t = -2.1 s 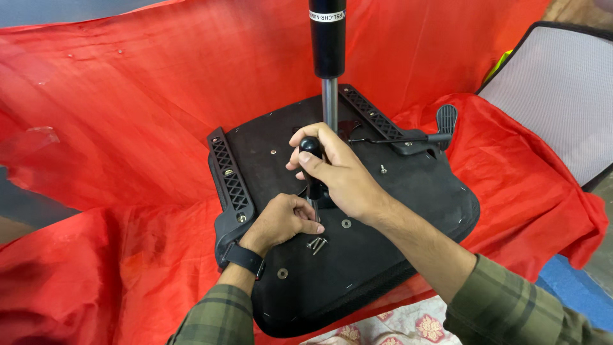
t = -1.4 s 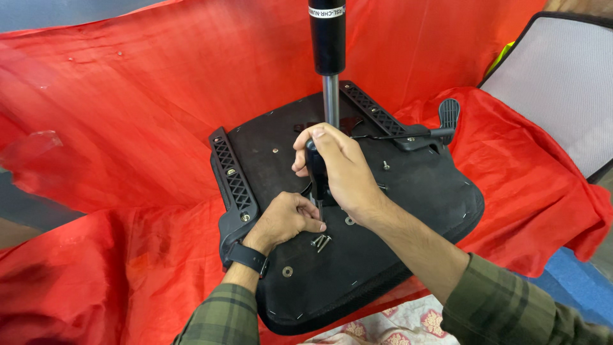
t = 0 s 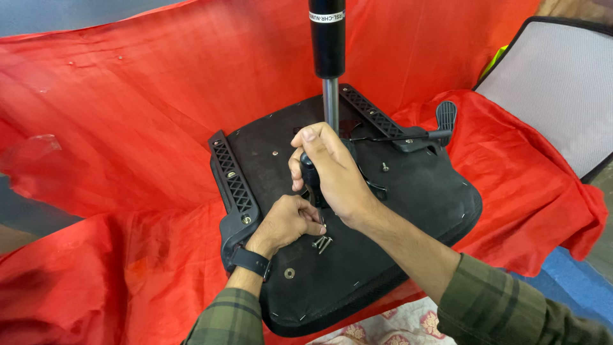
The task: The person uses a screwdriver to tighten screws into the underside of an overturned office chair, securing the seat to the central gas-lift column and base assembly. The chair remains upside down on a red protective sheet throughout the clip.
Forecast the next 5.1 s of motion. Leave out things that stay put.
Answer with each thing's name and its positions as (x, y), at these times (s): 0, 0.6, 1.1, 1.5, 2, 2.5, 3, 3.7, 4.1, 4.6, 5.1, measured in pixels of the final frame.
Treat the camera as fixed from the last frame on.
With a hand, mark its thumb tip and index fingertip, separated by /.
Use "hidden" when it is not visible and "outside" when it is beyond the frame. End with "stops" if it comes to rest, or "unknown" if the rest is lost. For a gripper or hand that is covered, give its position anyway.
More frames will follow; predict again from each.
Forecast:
right hand: (309, 133)/(297, 149) (307, 131)/(290, 150) (308, 131)/(296, 162) (293, 154)/(298, 160) (291, 144)/(292, 154) (311, 129)/(293, 153) (301, 137)/(283, 158) (293, 141)/(289, 153) (306, 129)/(288, 156) (297, 137)/(288, 156) (297, 135)/(291, 157)

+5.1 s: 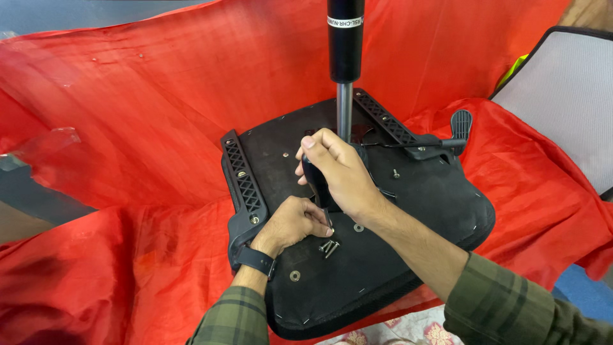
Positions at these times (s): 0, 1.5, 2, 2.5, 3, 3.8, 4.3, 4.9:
black-handled screwdriver: (317, 182) (312, 183) (316, 186) (314, 190) (316, 193) (313, 184) (313, 190) (313, 195)
right hand: (310, 137)/(303, 158) (307, 139)/(286, 166) (310, 140)/(295, 165) (301, 150)/(292, 165) (297, 153)/(301, 159) (311, 141)/(288, 166) (300, 148)/(295, 165) (295, 158)/(297, 165)

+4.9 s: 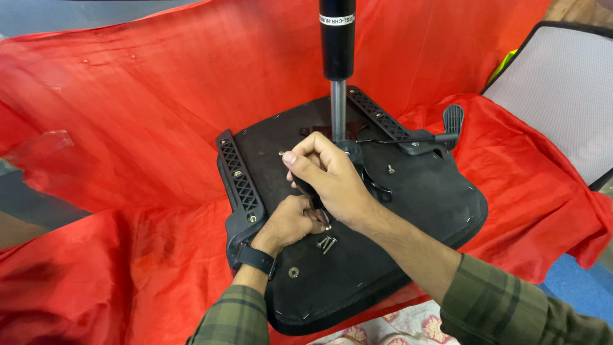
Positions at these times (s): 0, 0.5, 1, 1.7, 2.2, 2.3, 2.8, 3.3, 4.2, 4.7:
black-handled screwdriver: (309, 193) (313, 190) (313, 181) (310, 180) (309, 181) (310, 181) (308, 185) (308, 189) stops
right hand: (291, 156)/(293, 162) (296, 148)/(299, 153) (313, 136)/(297, 152) (307, 137)/(294, 154) (308, 136)/(284, 161) (310, 136)/(289, 155) (304, 140)/(277, 163) (296, 148)/(290, 166) (298, 148)/(282, 163) (296, 153)/(298, 161)

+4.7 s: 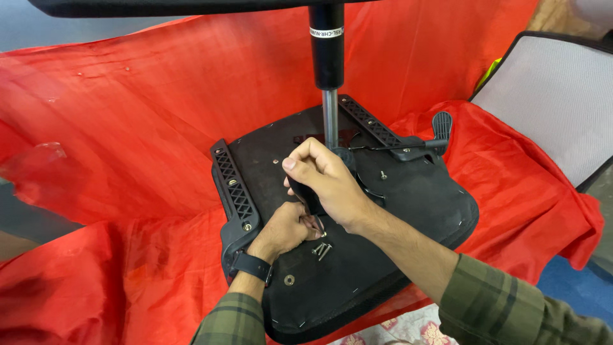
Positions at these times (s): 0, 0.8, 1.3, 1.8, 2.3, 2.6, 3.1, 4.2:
right hand: (289, 161)/(291, 169) (294, 153)/(283, 173) (290, 157)/(285, 170) (283, 162)/(289, 171) (302, 144)/(281, 174) (287, 163)/(295, 171) (293, 153)/(282, 172) (302, 148)/(278, 171)

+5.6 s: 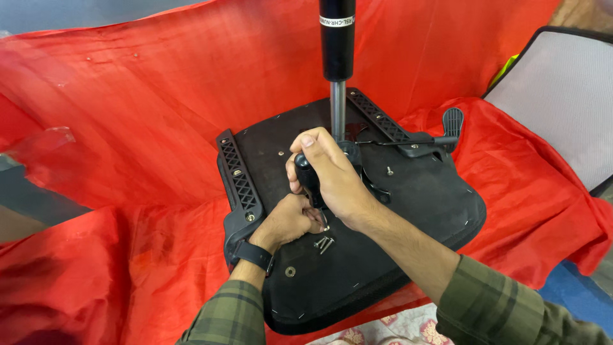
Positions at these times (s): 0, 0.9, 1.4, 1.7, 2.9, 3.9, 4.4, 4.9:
black-handled screwdriver: (310, 182) (308, 189) (309, 193) (298, 190) (294, 186) (293, 188) (298, 184) (312, 165)
right hand: (310, 136)/(295, 155) (297, 150)/(292, 163) (294, 155)/(296, 160) (298, 146)/(274, 166) (291, 148)/(269, 158) (292, 147)/(273, 160) (303, 148)/(277, 149) (307, 139)/(300, 130)

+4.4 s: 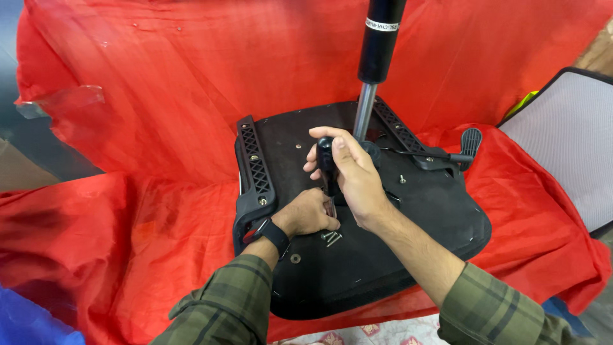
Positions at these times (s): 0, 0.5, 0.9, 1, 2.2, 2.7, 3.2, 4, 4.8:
black-handled screwdriver: (328, 171) (345, 154) (402, 123) (418, 127) (494, 141) (426, 136) (350, 110) (298, 112) (296, 107)
left hand: (336, 227)/(331, 219) (339, 225)/(331, 220) (338, 217)/(333, 213) (337, 210)/(335, 208) (417, 208)/(415, 200) (363, 197)/(356, 198) (311, 176)/(304, 176) (293, 158)/(295, 147) (296, 151)/(294, 147)
right hand: (340, 137)/(313, 136) (346, 129)/(339, 121) (421, 85)/(406, 80) (437, 84)/(422, 80) (508, 100)/(494, 94) (427, 96)/(419, 90) (337, 82)/(342, 76) (291, 100)/(299, 88) (290, 99)/(295, 85)

